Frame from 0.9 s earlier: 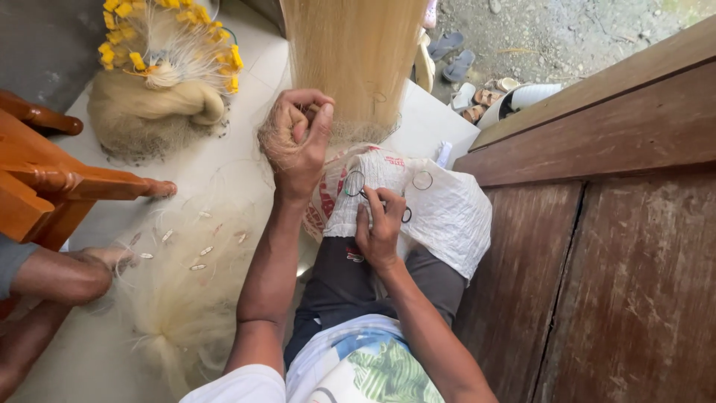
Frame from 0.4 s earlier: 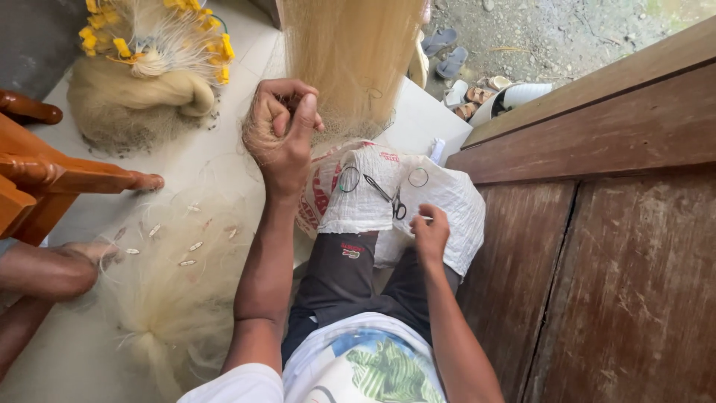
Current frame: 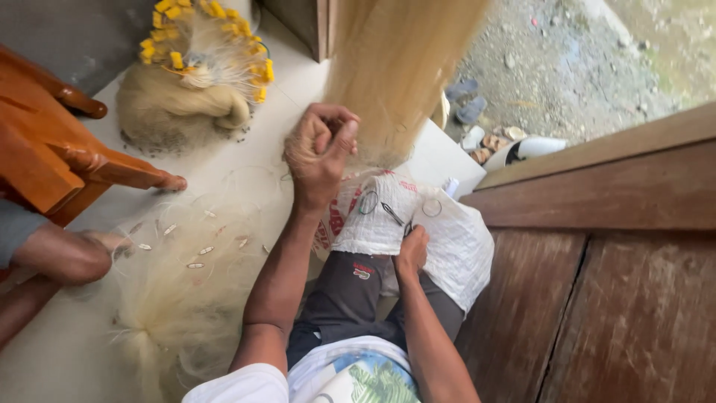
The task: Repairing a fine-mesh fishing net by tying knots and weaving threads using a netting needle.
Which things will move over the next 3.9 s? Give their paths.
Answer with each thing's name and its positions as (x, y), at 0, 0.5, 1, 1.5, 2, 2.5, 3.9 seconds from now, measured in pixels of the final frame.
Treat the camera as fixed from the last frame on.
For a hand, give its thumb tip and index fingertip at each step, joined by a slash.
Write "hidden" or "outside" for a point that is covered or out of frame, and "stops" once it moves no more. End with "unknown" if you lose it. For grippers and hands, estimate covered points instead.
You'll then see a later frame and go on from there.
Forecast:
small black-handled scissors: (408, 229) (402, 242) (466, 213) (418, 120) (403, 123) (400, 126) (418, 131)
golden fine-mesh fishing net: (375, 90) (365, 77) (379, 77) (366, 75) (361, 74) (354, 77) (374, 82)
left hand: (353, 121)/(347, 134) (354, 128)/(332, 162) (372, 131)/(349, 153) (361, 129)/(350, 160) (368, 130)/(351, 164) (362, 133)/(349, 165) (381, 139)/(357, 170)
right hand: (403, 234)/(413, 231) (395, 245)/(408, 237) (453, 219)/(474, 194) (437, 115)/(421, 104) (429, 120)/(409, 107) (425, 123)/(405, 110) (432, 125)/(416, 114)

